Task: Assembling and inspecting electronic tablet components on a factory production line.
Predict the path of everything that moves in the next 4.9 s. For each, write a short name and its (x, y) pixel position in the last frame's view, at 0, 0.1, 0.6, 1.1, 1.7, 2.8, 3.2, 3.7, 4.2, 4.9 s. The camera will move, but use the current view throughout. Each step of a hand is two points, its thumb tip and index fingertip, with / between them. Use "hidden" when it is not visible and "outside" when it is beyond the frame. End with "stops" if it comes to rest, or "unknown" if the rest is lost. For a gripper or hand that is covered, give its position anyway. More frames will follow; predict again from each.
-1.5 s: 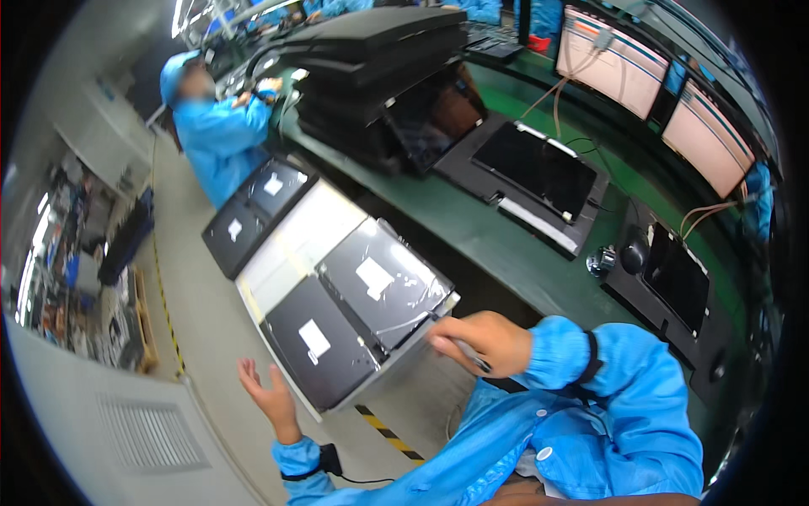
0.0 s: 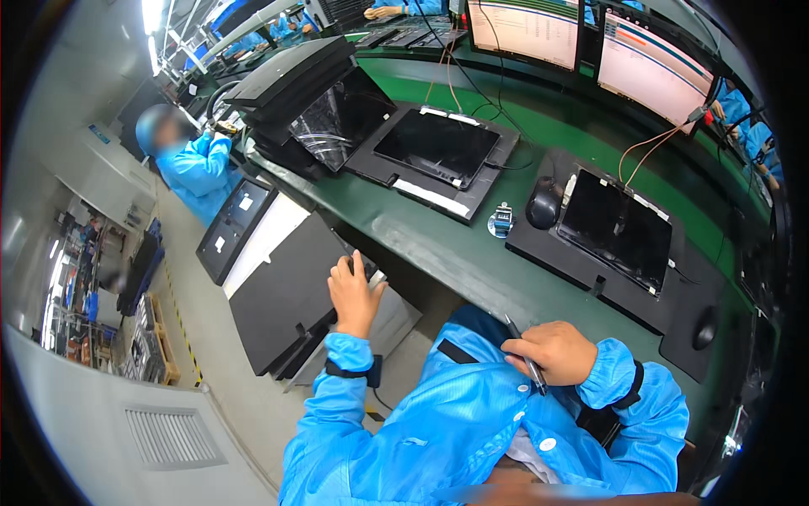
black pen: (526, 354) (533, 348) (523, 281) (523, 267) stops
film-wrapped tablet: (436, 147) (436, 147) (436, 147) (436, 147) (431, 138) (296, 267) stops
black foam tray: hidden hidden (745, 242) (745, 242) (745, 242) (745, 242) (745, 242) (720, 234) (721, 231) hidden
black USB cable: (508, 166) (508, 166) (508, 166) (508, 166) (485, 142) (516, 178) hidden hidden hidden hidden
left hand: (379, 285)/(355, 253) (375, 290)/(356, 245) (359, 277)/(340, 243) (397, 214)/(401, 200) (419, 164)/(434, 137) (278, 265)/(263, 279) (407, 256)/(402, 249) (441, 260)/(432, 253) (440, 253)/(431, 250) (462, 256)/(454, 251)
right hand: (512, 362)/(510, 350) (519, 355)/(517, 343) (535, 288)/(537, 270) (505, 213)/(517, 207) (479, 154)/(488, 137) (528, 204)/(547, 179) (689, 197)/(703, 191) (729, 247)/(722, 265) (723, 237)/(718, 234) (767, 314)/(767, 317)

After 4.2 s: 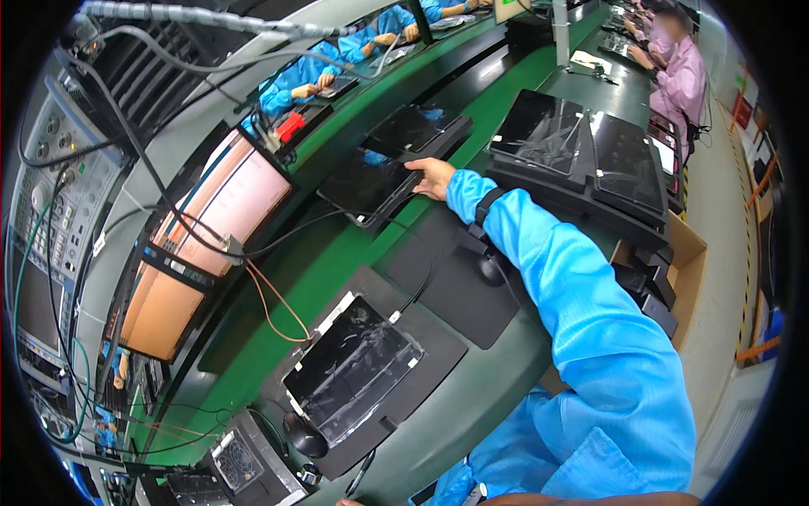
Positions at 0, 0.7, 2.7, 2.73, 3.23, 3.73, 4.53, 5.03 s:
black foam tray: (398, 164) (506, 109) (556, 188) stops
film-wrapped tablet: (367, 182) (479, 135) outside outside outside outside outside (247, 476)
film-wrapped tablet: (417, 129) (571, 84) (633, 205) stops
black USB cable: hidden hidden (294, 439) (293, 441) outside outside outside (261, 452)
left hand: (342, 500)/(339, 501) (347, 490)/(343, 489) outside outside outside outside outside (245, 478)/(244, 468)
right hand: (405, 164)/(402, 166) (502, 123)/(505, 119) (297, 428)/(289, 424) (296, 432)/(288, 428) outside outside (332, 503)/(316, 497) (287, 473)/(267, 471)

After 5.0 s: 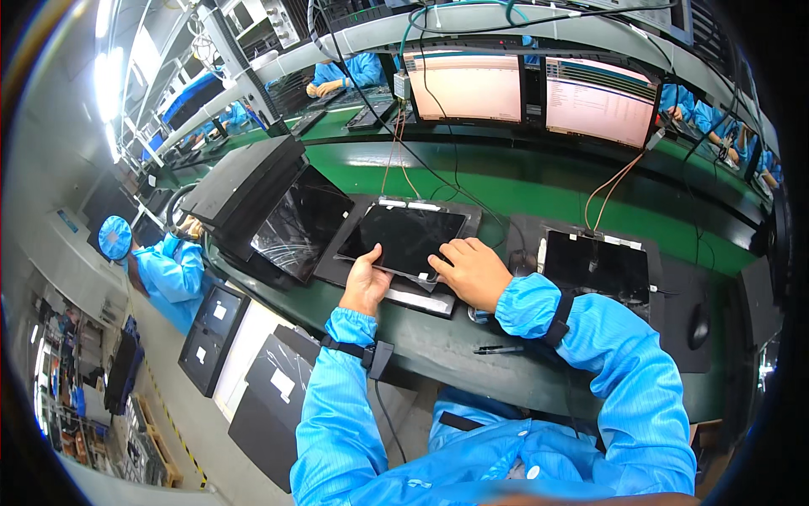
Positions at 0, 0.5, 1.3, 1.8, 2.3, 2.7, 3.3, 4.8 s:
film-wrapped tablet: (597, 271) (597, 271) (597, 271) (608, 283) (254, 430) (267, 425) (265, 415) hidden
black USB cable: (662, 292) (656, 288) (646, 282) (696, 256) hidden hidden hidden (617, 357)
left hand: (376, 241)/(384, 236) (410, 283)/(387, 256) (579, 328)/(580, 282) (591, 304)/(613, 281) (229, 436)/(232, 427) (241, 429)/(247, 425) (235, 430)/(240, 422) (369, 369)/(346, 347)
right hand: (442, 280)/(434, 259) (441, 281)/(440, 261) (640, 296)/(640, 282) (681, 264)/(683, 237) (575, 344)/(569, 321) (580, 344)/(575, 327) (646, 326)/(649, 313) (682, 326)/(695, 307)

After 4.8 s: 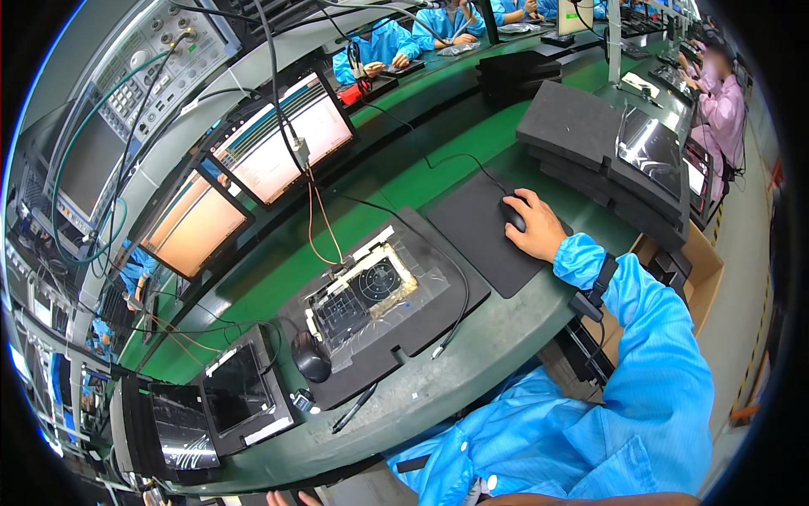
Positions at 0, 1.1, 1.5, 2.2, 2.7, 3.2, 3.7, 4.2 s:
film-wrapped tablet: (650, 149) (652, 149) (630, 158) (299, 424) (319, 409) (320, 408) (325, 399) (369, 298)
black USB cable: (446, 339) (446, 339) (446, 339) (441, 341) (391, 388) (396, 393) (402, 381) (449, 234)
left hand: (301, 492)/(274, 491) (423, 400)/(423, 389) (430, 408)/(433, 381) (297, 453)/(295, 435) (313, 439)/(311, 420) (318, 438)/(313, 416) (324, 431)/(322, 409) (425, 373)/(431, 356)
right hand: (510, 228)/(508, 200) (637, 188)/(652, 158) (646, 201)/(642, 188) (452, 339)/(442, 332) (410, 392)/(404, 382) (414, 395)/(410, 387) (414, 383)/(410, 375) (435, 267)/(417, 268)

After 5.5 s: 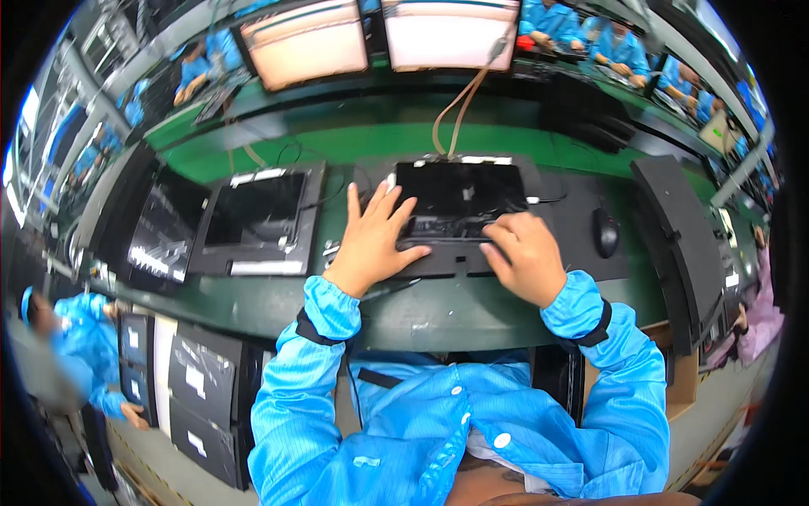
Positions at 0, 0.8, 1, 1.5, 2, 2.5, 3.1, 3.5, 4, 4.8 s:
black pen: (394, 288) (216, 360) (210, 372) (211, 372) (206, 428) (228, 401) (408, 344) (409, 358) (416, 356) (485, 310)
black foam tray: (215, 410) (215, 410) (215, 410) (215, 410) (215, 410) (217, 411) (224, 408) (207, 410) (179, 388) hidden
film-wrapped tablet: (202, 378) (202, 378) (202, 378) (202, 378) (202, 378) (202, 378) (205, 375) (198, 377) (169, 367) hidden
film-wrapped tablet: (204, 444) (204, 444) (204, 444) (204, 444) (204, 444) (204, 444) (204, 438) (198, 439) (171, 423) hidden
black foam tray: (683, 238) hidden hidden hidden hidden hidden hidden hidden hidden (310, 400)
black foam tray with two tablets: hidden hidden hidden hidden hidden (264, 456) (254, 406) (237, 402) (202, 378) hidden
left hand: (424, 247)/(410, 201) (256, 414)/(222, 406) (256, 409)/(233, 401) (264, 413)/(241, 407) (305, 408)/(278, 399) (293, 419)/(267, 415) (221, 407)/(249, 393) (208, 401)/(231, 394) (177, 386)/(190, 378) (150, 361)/(175, 363)
right hand: (490, 256)/(490, 235) (214, 369)/(217, 367) (211, 381)/(215, 379) (210, 381)/(214, 379) (211, 436)/(215, 433) (227, 405)/(223, 398) (398, 353)/(394, 339) (399, 373)/(390, 358) (409, 371)/(399, 358) (471, 324)/(468, 306)

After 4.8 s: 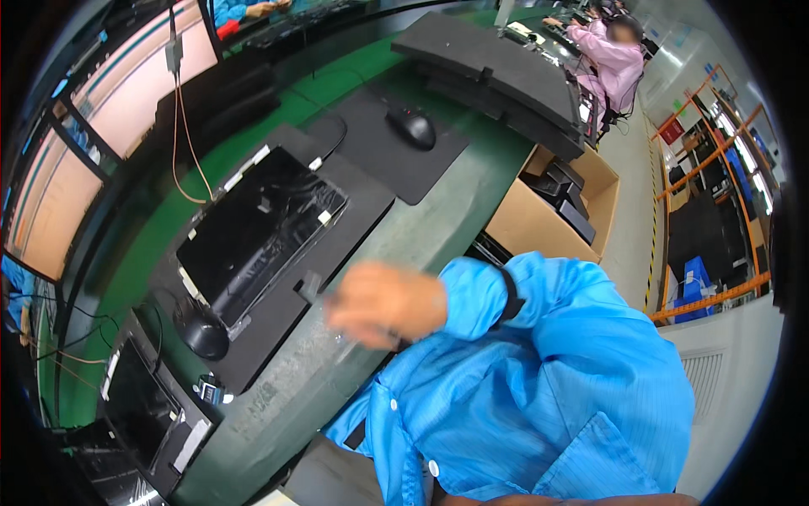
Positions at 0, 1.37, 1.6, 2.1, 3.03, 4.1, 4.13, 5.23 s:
black pen: (354, 316) (215, 360) (218, 365) (219, 371) (228, 369) (293, 351) (292, 350) (283, 353)
black foam tray: (339, 481) outside outside outside outside outside outside outside
left hand: outside outside outside outside outside outside outside (197, 410)/(157, 403)
right hand: (359, 329)/(338, 323) (229, 382)/(190, 370) (237, 386)/(200, 377) (237, 390)/(199, 382) (231, 376)/(199, 377) (313, 341)/(319, 328) (311, 340)/(317, 327) (231, 347)/(215, 325)

